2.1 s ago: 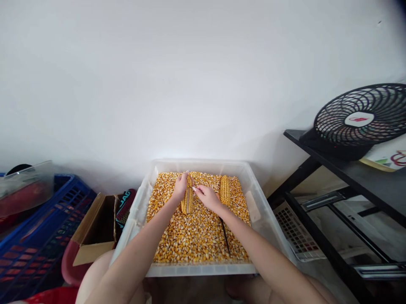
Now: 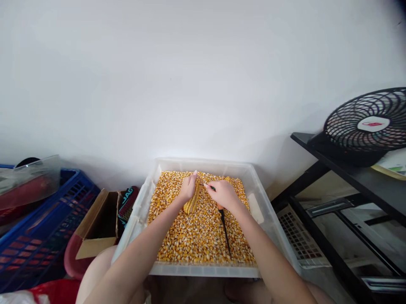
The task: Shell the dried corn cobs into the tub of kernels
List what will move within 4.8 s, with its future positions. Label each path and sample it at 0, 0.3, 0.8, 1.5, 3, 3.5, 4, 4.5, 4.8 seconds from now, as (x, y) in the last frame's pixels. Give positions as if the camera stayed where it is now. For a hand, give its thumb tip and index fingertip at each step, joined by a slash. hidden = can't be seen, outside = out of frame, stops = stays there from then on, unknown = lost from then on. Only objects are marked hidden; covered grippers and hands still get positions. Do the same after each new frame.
left hand: (196, 172)/(199, 183) (196, 173)/(199, 184) (197, 176)/(198, 186) (197, 177)/(198, 187) (206, 178)/(202, 187) (206, 185)/(203, 179) (201, 175)/(200, 183) stops
right hand: (207, 185)/(209, 193) (208, 185)/(209, 193) (206, 187)/(208, 195) (205, 186)/(208, 194) (214, 189)/(217, 196) (211, 191)/(213, 198) (207, 190)/(210, 198) stops

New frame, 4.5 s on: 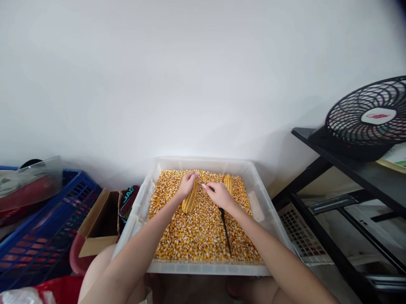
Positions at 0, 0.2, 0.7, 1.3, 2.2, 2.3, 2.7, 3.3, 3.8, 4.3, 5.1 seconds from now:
partly shelled yellow corn cob: (190, 197) (190, 197) (191, 200) (188, 197) (192, 198) (191, 199) (191, 198) (195, 203) (201, 204) (192, 196) (196, 200)
small green-handled pick tool: (208, 187) (208, 188) (209, 190) (213, 191) (211, 188) (210, 188) (211, 189) (216, 191) (220, 194) (218, 194) (210, 198)
left hand: (197, 173)/(198, 180) (199, 174)/(199, 181) (204, 179)/(203, 186) (200, 177)/(197, 176) (204, 179)/(200, 184) (203, 177)/(201, 184) (203, 176)/(201, 184) (209, 181)/(209, 191) (216, 190)/(213, 200) (197, 170)/(203, 182) (205, 182)/(201, 177)
right hand: (204, 186)/(208, 195) (205, 188)/(207, 196) (207, 189)/(211, 198) (210, 190)/(215, 197) (207, 187)/(211, 195) (206, 187)/(209, 195) (207, 188)/(211, 195) (212, 191)/(218, 199) (218, 201)/(221, 206) (215, 194)/(221, 200) (212, 185)/(210, 185)

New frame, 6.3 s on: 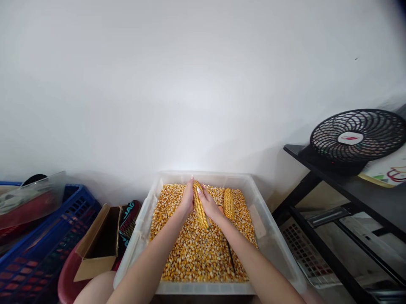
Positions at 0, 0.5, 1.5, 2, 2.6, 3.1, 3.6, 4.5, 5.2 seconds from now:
partly shelled yellow corn cob: (200, 206) (200, 205) (196, 200) (193, 199) (190, 199) (189, 200) (189, 197) (197, 203) (193, 202)
left hand: (195, 178)/(199, 182) (195, 178)/(197, 181) (190, 176)/(193, 179) (188, 176)/(190, 179) (187, 175)/(189, 178) (187, 176)/(189, 179) (186, 174)/(188, 178) (194, 179)/(196, 182) (189, 177)/(192, 181)
right hand: (198, 191)/(196, 183) (199, 192)/(195, 184) (195, 197)/(192, 187) (192, 202)/(188, 192) (191, 209)/(188, 191) (191, 214)/(189, 191) (191, 215)/(189, 190) (197, 194)/(195, 182) (192, 203)/(189, 189)

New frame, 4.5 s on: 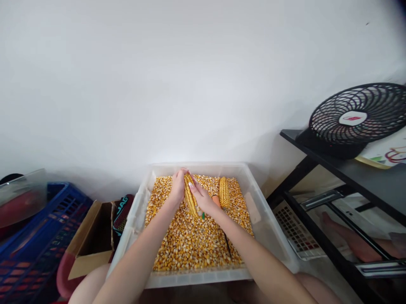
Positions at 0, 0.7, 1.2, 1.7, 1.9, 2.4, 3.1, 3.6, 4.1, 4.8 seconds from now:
partly shelled yellow corn cob: (190, 195) (186, 194) (185, 194) (184, 191) (187, 193) (184, 191) (184, 191) (181, 188) (178, 187) (184, 191)
left hand: (186, 171)/(189, 173) (181, 169)/(185, 173) (181, 170)/(183, 173) (184, 169)/(186, 172) (186, 169)/(188, 174) (183, 168)/(186, 172) (178, 167)/(181, 170) (172, 165)/(174, 168) (168, 166)/(170, 168) (180, 169)/(183, 173)
right hand: (190, 186)/(188, 174) (185, 196)/(182, 182) (183, 201)/(182, 182) (186, 191)/(184, 176) (183, 199)/(184, 177) (188, 199)/(181, 185) (185, 192)/(181, 186) (186, 195)/(181, 181) (184, 197)/(182, 183) (190, 201)/(183, 190)

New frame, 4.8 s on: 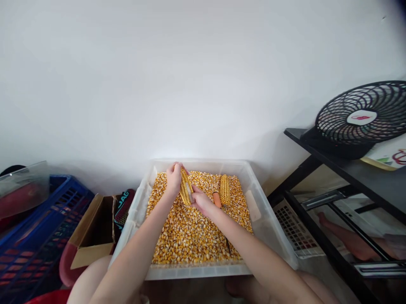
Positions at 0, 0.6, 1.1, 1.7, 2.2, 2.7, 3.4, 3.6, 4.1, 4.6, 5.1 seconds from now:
partly shelled yellow corn cob: (185, 187) (193, 192) (194, 196) (194, 196) (196, 198) (194, 193) (194, 196) (195, 196) (196, 198) (187, 188) (194, 180)
left hand: (181, 165)/(185, 169) (189, 169)/(192, 171) (193, 171)/(196, 175) (193, 173)/(197, 177) (193, 172)/(198, 176) (187, 169)/(189, 172) unknown
right hand: (190, 197)/(184, 186) (190, 183)/(190, 173) (194, 179)/(189, 172) (195, 181)/(189, 176) (196, 180)/(191, 176) (194, 180)/(188, 174) (192, 183)/(190, 176) (192, 184)/(188, 176) (193, 179)/(190, 172) (187, 196)/(185, 182) (190, 183)/(195, 170)

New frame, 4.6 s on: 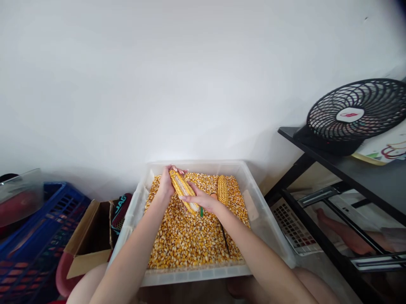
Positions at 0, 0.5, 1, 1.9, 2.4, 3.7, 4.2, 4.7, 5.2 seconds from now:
partly shelled yellow corn cob: (184, 191) (191, 182) (192, 181) (193, 180) (194, 182) (195, 191) (193, 185) (192, 185) (189, 192)
left hand: (173, 165)/(176, 170) (185, 166)/(188, 167) (188, 165)/(190, 163) (186, 164)/(190, 165) (186, 164)/(189, 168) (185, 168)/(185, 167) (194, 170)/(193, 169) (201, 178)/(195, 167) (199, 186)/(198, 174)
right hand: (183, 198)/(181, 184) (186, 186)/(192, 172) (189, 183)/(191, 171) (188, 185)/(191, 174) (189, 186)/(191, 173) (191, 185)/(187, 182) (195, 181)/(193, 174) (203, 173)/(197, 169) (198, 181)/(195, 179)

